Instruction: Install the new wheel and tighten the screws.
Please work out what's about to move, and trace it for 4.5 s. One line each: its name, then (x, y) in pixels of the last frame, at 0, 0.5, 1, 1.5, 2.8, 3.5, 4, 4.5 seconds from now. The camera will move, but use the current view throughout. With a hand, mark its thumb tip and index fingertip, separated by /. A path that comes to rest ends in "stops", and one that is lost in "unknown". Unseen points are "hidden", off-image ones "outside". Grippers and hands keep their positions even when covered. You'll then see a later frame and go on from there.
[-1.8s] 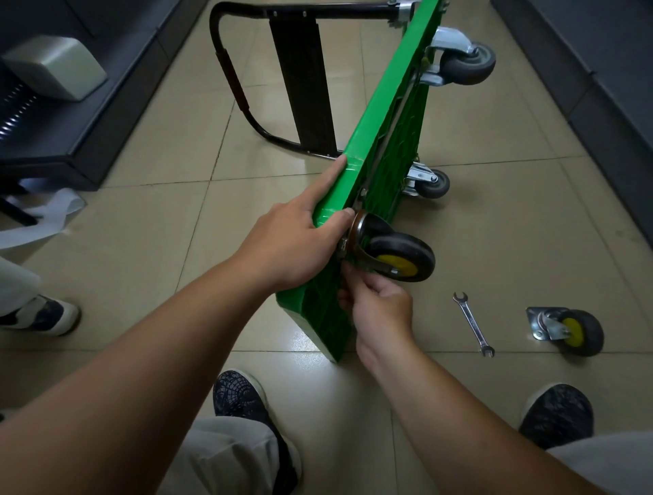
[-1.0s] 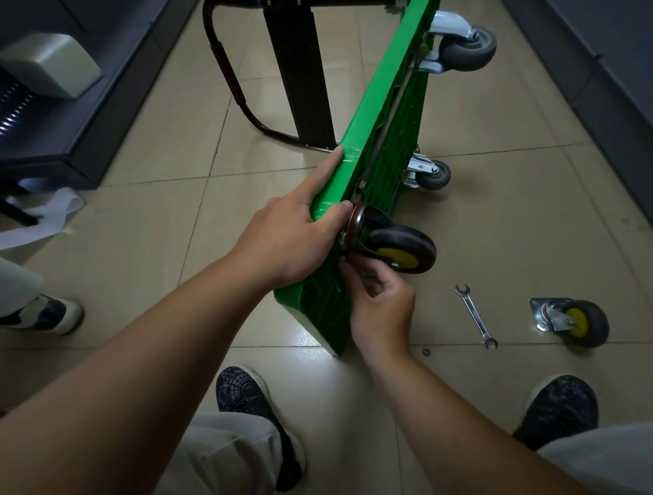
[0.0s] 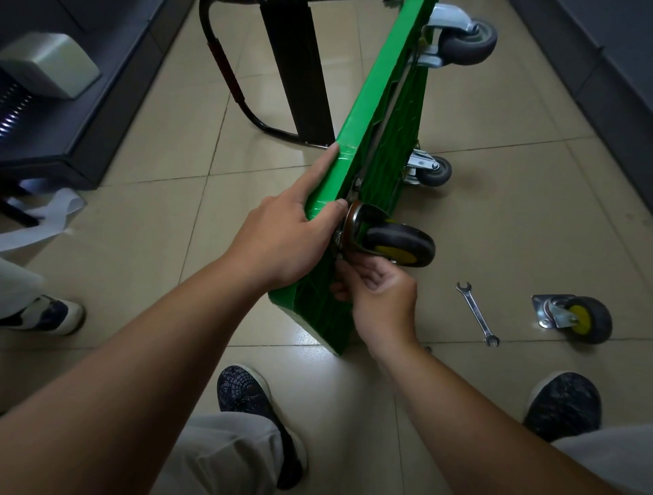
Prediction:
green platform cart: (363, 155) (362, 155) (364, 155) (353, 156) (369, 166) (384, 130) (367, 123) (368, 118)
black and yellow swivel caster: (391, 240) (391, 242) (393, 235) (354, 234) (375, 237) (359, 224) (354, 231) (357, 221)
small metal nut: (428, 349) (428, 349) (428, 349) (428, 349) (429, 349) (408, 258) (388, 158) (354, 180)
left hand: (341, 196)/(339, 133) (342, 195)/(338, 134) (342, 196)/(340, 132) (278, 211)/(302, 144) (390, 262)/(393, 215) (383, 215)/(380, 159) (329, 199)/(313, 117) (326, 192)/(318, 120)
right hand: (340, 263)/(341, 257) (339, 270)/(337, 254) (340, 262)/(338, 253) (308, 256)/(305, 241) (432, 353)/(429, 346) (406, 267)/(403, 259) (382, 174)/(377, 155) (349, 196)/(348, 181)

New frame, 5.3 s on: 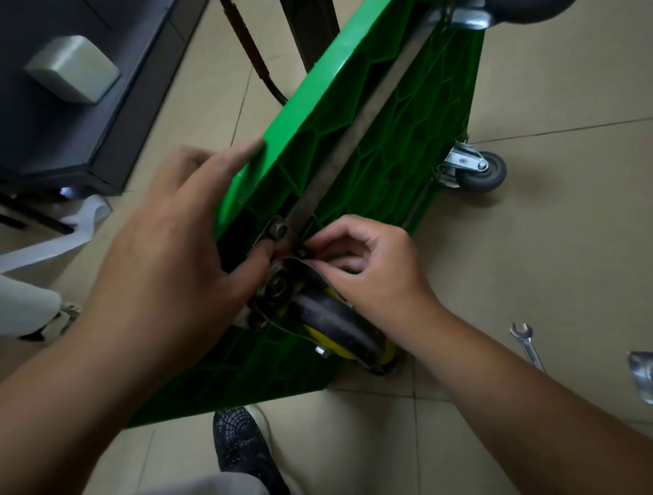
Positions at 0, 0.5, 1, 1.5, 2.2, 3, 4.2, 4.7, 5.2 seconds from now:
green platform cart: (342, 168) (321, 172) (319, 176) (312, 174) (317, 166) (322, 166) (327, 166) stops
small metal nut: (303, 252) (274, 254) (278, 251) (268, 259) (288, 252) stops
left hand: (270, 248)/(254, 141) (274, 240)/(255, 129) (275, 240)/(255, 131) (261, 253)/(267, 136) (257, 257)/(268, 140) stops
right hand: (303, 263)/(310, 250) (301, 264)/(305, 252) (309, 247)/(310, 256) (301, 255)/(304, 259) (312, 243)/(305, 261) (317, 250)/(307, 250) (301, 255)/(305, 258) (311, 266)/(313, 250) (305, 260)/(311, 257)

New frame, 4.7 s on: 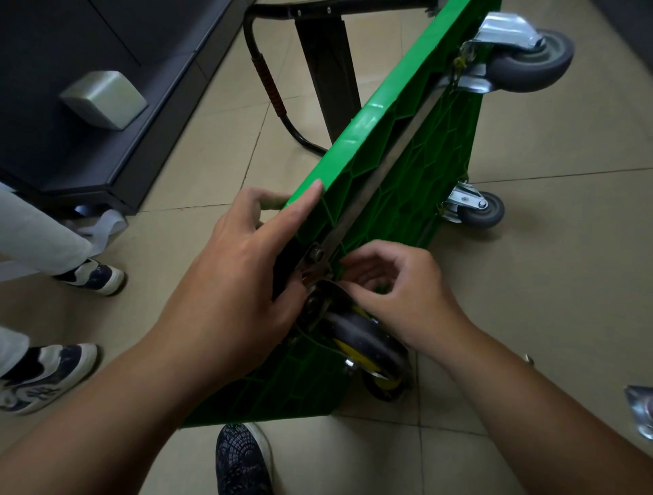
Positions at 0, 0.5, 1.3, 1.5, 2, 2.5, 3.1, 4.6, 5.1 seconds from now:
green platform cart: (364, 202) (366, 202) (366, 203) (366, 202) (366, 203) (366, 203) (362, 222) (354, 214) (386, 251)
black and yellow swivel caster: (359, 335) (359, 335) (360, 338) (360, 339) (361, 340) (361, 341) (371, 345) (321, 388) outside
silver open-end wrench: (529, 360) (529, 360) (529, 360) (529, 360) (529, 360) (529, 360) (540, 395) (485, 320) outside
left hand: (300, 277)/(318, 181) (300, 278)/(319, 180) (298, 278)/(321, 182) (300, 279)/(321, 183) (300, 279)/(321, 183) (299, 280)/(319, 182) (298, 276)/(320, 182) (273, 285)/(266, 213) (369, 348)/(353, 283)
right hand: (336, 287)/(340, 273) (332, 281)/(337, 279) (331, 288)/(338, 274) (335, 286)/(341, 277) (334, 285)/(338, 275) (334, 284)/(341, 283) (519, 400)/(550, 379) (477, 350)/(472, 341) outside

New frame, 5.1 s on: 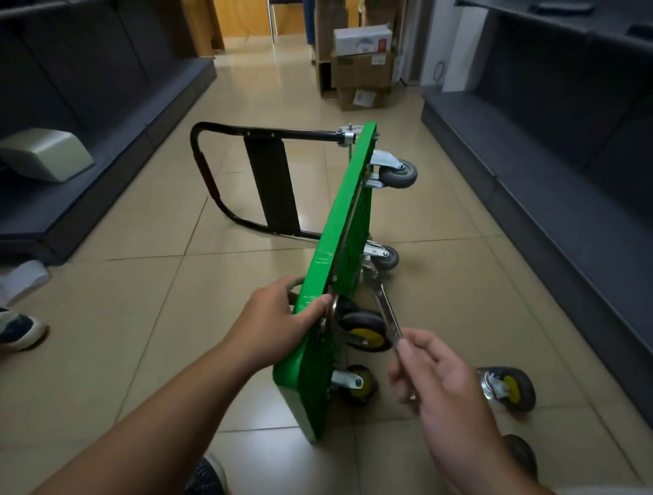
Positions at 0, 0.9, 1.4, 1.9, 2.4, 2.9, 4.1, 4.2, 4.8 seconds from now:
green platform cart: (335, 255) (356, 262) stops
silver open-end wrench: (390, 316) (369, 366) (359, 380) (368, 361) (389, 367) (374, 375) (371, 373) (372, 354) (385, 377)
left hand: (330, 297)/(317, 276) (356, 287)/(344, 285) (354, 288)/(348, 287) (354, 288)/(354, 290) (356, 289)/(352, 289) (354, 289)/(355, 294) (354, 289)/(354, 297) (355, 289)/(356, 295) (355, 290)/(352, 289)
right hand: (399, 344)/(385, 342) (363, 392)/(361, 368) (348, 389)/(351, 362) (352, 340)/(348, 336) (374, 358)/(379, 324) (367, 386)/(371, 343) (351, 351)/(351, 351) (357, 331)/(352, 347) (379, 377)/(378, 339)

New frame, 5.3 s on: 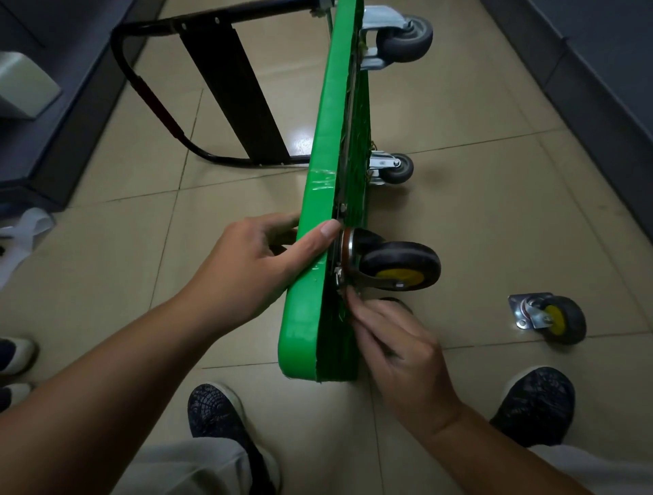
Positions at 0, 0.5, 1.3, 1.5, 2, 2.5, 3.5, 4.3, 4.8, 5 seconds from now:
green platform cart: (336, 182) (338, 180) (328, 177) (327, 175) (340, 181) (348, 189) (351, 197) (341, 194) (335, 190) (334, 187)
silver open-end wrench: (345, 296) (340, 300) (317, 249) (348, 282) (387, 323) (355, 308) (332, 289) (343, 346) (319, 281) (326, 301)
left hand: (329, 226)/(338, 232) (329, 226)/(340, 228) (308, 244)/(330, 246) (329, 231)/(340, 228) (331, 226)/(339, 228) (330, 224)/(341, 225) (326, 224)/(341, 241) (326, 223)/(334, 238) (327, 240)/(328, 254) (333, 237)/(336, 241)
right hand: (361, 320)/(355, 285) (346, 328)/(348, 288) (306, 244)/(307, 265) (308, 257)/(319, 274) (378, 345)/(396, 278) (363, 322)/(362, 280) (358, 311)/(350, 277) (337, 347)/(338, 285) (309, 262)/(311, 278) (302, 268)/(310, 297)

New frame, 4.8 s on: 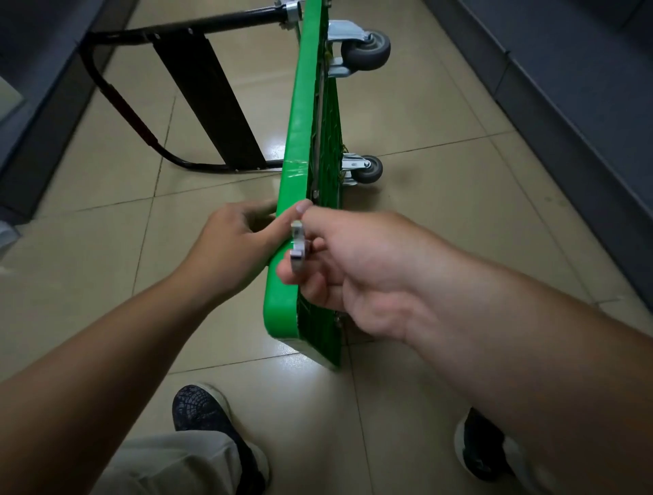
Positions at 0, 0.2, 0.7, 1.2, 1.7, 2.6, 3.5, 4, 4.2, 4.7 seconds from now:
green platform cart: (309, 173) (308, 171) (316, 173) (311, 171) (304, 166) (298, 163) (300, 169) (300, 168) (296, 164) (293, 159)
silver open-end wrench: (298, 247) (305, 258) (336, 301) (303, 281) (279, 289) (306, 281) (272, 247) (284, 272) (277, 290) (286, 287)
left hand: (304, 220)/(305, 229) (309, 215)/(312, 218) (309, 216)/(309, 219) (292, 205)/(293, 211) (270, 188)/(273, 138) (260, 194)/(265, 146) (264, 193)/(260, 146) (265, 191)/(260, 144) stops
right hand: (289, 231)/(291, 243) (283, 231)/(291, 253) (338, 310)/(333, 267) (306, 293)/(301, 252) (277, 288)/(284, 237) (302, 291)/(313, 240) (295, 273)/(291, 234) (286, 288)/(288, 242) (269, 287)/(274, 236) (276, 296)/(281, 239)

